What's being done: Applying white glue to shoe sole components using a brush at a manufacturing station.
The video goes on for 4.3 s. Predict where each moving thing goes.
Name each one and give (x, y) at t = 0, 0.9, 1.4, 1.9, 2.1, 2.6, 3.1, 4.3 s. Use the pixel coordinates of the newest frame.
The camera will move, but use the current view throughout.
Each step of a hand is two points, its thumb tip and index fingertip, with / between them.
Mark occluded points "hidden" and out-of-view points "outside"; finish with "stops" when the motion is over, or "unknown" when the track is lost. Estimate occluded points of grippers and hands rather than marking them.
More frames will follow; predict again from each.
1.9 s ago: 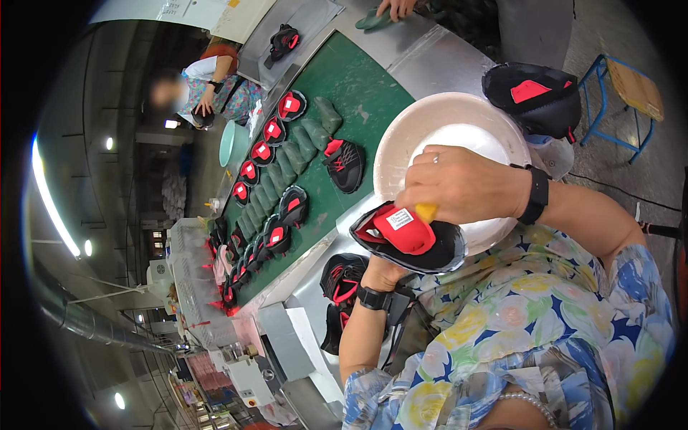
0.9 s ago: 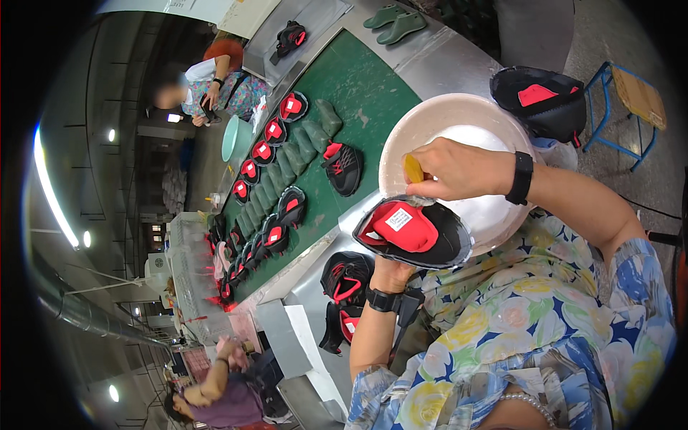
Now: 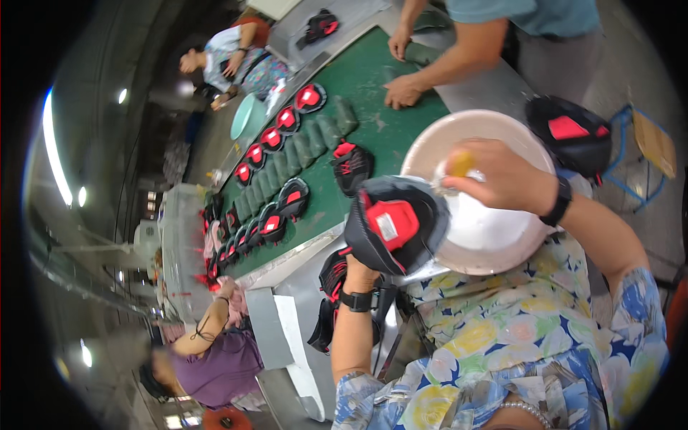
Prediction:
yellow-handled glue brush: (456, 170) (502, 173) (476, 218) (482, 104) (500, 118) (508, 152) (479, 221) (497, 154)
black and red shoe upper: (394, 226) (314, 175) stops
black and red shoe upper: (351, 168) (351, 168) (381, 168) (402, 196) (407, 181) (393, 176) (450, 249) (431, 224)
left hand: (367, 215)/(363, 200) (308, 185)/(303, 181) (370, 160)/(368, 145) (377, 185)/(371, 153) (391, 180)/(373, 146) (360, 187)/(336, 164) (437, 216)/(458, 203) (404, 222)/(410, 207)
right hand: (450, 185)/(455, 173) (495, 182)/(501, 177) (483, 224)/(480, 218) (473, 121)/(477, 109) (488, 128)/(500, 121) (496, 154)/(496, 157) (471, 233)/(473, 216) (493, 173)/(495, 161)

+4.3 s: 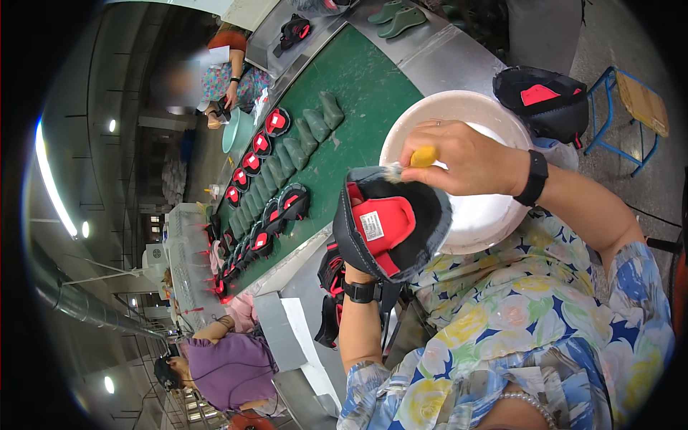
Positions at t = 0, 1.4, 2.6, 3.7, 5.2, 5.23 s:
yellow-handled glue brush: (414, 161) (470, 152) (463, 132) (444, 147) (509, 131) (509, 130)
black and red shoe upper: (390, 224) (301, 185) stops
black and red shoe upper: (334, 269) (334, 269) (389, 173) (442, 217) (328, 164) (329, 163)
left hand: (367, 225)/(372, 210) (322, 242)/(321, 223) (375, 190)/(347, 169) (396, 201)/(413, 181) (334, 178)/(325, 173) (336, 179)/(326, 174)
right hand: (412, 180)/(413, 168) (465, 161)/(473, 154) (445, 136)/(462, 139) (446, 168)/(446, 154) (502, 135)/(504, 132) (503, 135)/(505, 132)

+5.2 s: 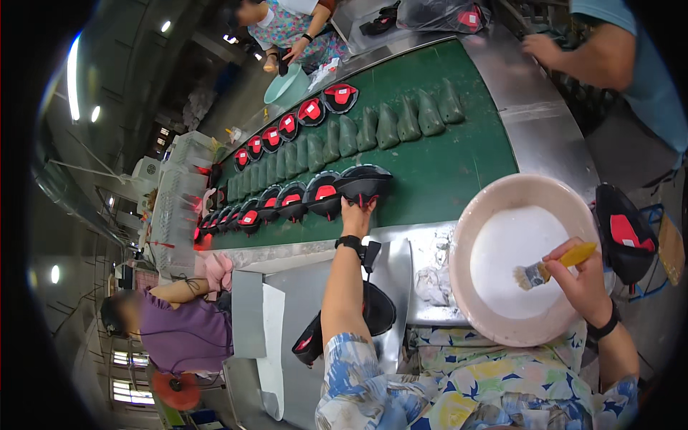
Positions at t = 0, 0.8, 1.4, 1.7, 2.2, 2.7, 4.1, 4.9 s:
yellow-handled glue brush: (558, 263) (537, 251) (498, 273) (545, 244) (572, 216) (575, 249) (567, 268) (551, 286)
black and red shoe upper: (362, 184) (347, 188) stops
black and red shoe upper: (376, 309) (364, 313) (410, 298) (387, 285) (504, 279) (539, 283) (519, 330) (440, 372)
left hand: (360, 199)/(352, 188) (354, 306)/(353, 278) (386, 297)/(401, 283) (349, 267)/(345, 242) (434, 246)/(421, 214) (446, 262)/(420, 227) (474, 305)/(487, 278) (420, 337)/(437, 306)
right hand: (550, 265)/(553, 262) (531, 254)/(535, 250) (497, 290)/(502, 276) (540, 260)/(545, 247) (559, 234)/(569, 219) (562, 262)/(559, 254) (557, 292)/(568, 268) (545, 294)/(538, 282)

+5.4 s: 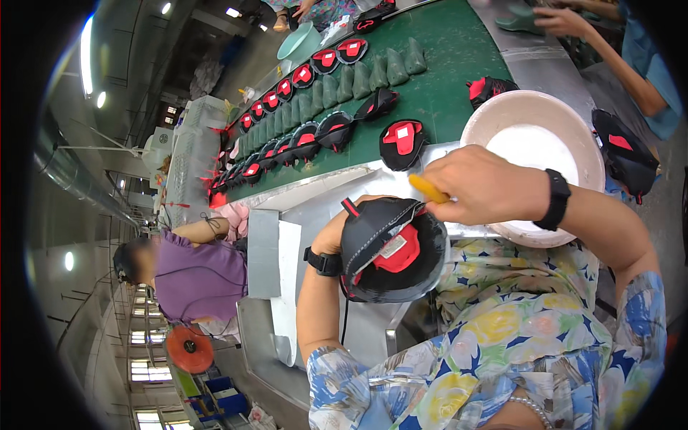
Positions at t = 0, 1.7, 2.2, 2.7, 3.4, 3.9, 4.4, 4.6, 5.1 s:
yellow-handled glue brush: (430, 191) hidden hidden hidden (574, 170) (586, 180) (515, 173) (523, 184) (539, 106)
black and red shoe upper: (393, 248) (394, 89) (354, 124) (360, 118) stops
black and red shoe upper: (376, 104) (376, 104) (376, 104) (401, 96) (323, 242) (310, 246) stops
black and red shoe upper: hidden (440, 114) (440, 114) (457, 122) (357, 261) (377, 223) stops
black and red shoe upper: (402, 144) (402, 144) (402, 144) (402, 144) (402, 144) (398, 118) (430, 165) (417, 165) (468, 158)
left hand: (390, 223)/(402, 208) (385, 105)/(392, 101) (354, 139)/(350, 134) (446, 129)/(433, 103) (326, 222)/(325, 208) (376, 135)/(371, 126) (419, 169)/(414, 155) (398, 161)/(399, 146) (428, 152)/(423, 125)

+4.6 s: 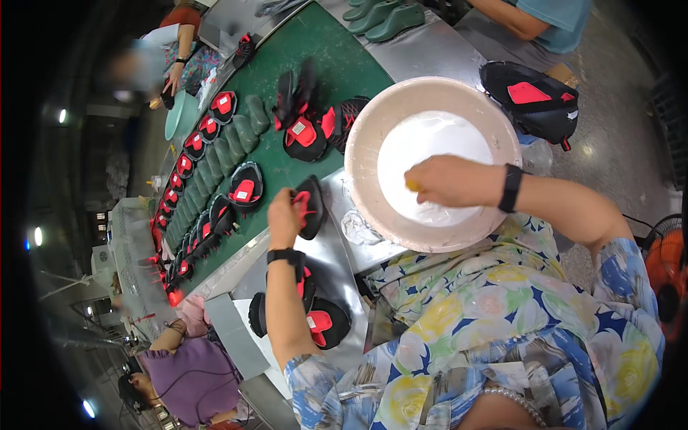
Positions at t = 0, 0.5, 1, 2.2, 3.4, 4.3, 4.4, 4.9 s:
yellow-handled glue brush: (414, 185) (376, 119) (403, 154) (400, 146) (446, 132) (464, 132) (466, 132) (465, 125)
black and red shoe upper: (307, 207) (330, 206) (321, 186) (367, 237) (255, 146) (258, 175) stops
black and red shoe upper: hidden (319, 68) (319, 68) (319, 68) (319, 68) (219, 139) (220, 135) (203, 139)
left hand: (294, 205)/(290, 190) (295, 208)/(286, 178) (319, 198)/(287, 181) (316, 214)/(333, 189) (267, 172)/(262, 166) (255, 184)/(253, 184) (249, 171)/(237, 168) (224, 193)/(212, 188)
right hand: (424, 200)/(419, 187) (373, 138)/(383, 117) (387, 159)/(393, 158) (396, 178)/(398, 158) (444, 135)/(444, 125) (462, 137)/(464, 128) (462, 137)/(464, 128) (463, 129)/(464, 119)

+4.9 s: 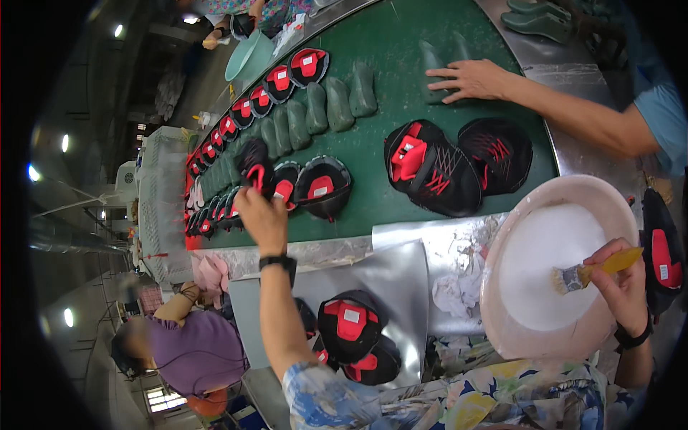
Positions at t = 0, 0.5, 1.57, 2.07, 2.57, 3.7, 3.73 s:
yellow-handled glue brush: (597, 270) (597, 300) (619, 281) (543, 287) (642, 254) (586, 362) (581, 358)
black and red shoe upper: (255, 168) (300, 371) hidden hidden hidden hidden hidden
black and red shoe upper: (495, 155) (495, 155) (514, 155) (382, 195) (530, 289) (553, 353) (554, 350)
left hand: (271, 199)/(256, 190) (393, 181)/(361, 149) (486, 165)/(501, 156) (346, 205)/(343, 183) (461, 269)/(468, 225) (519, 282)/(536, 279) (520, 283)/(535, 281)
right hand: (593, 274)/(598, 261) (591, 308)/(598, 297) (609, 290)/(615, 282) (548, 296)/(549, 284) (630, 276)/(638, 252) (579, 367)/(586, 360) (573, 364)/(579, 357)

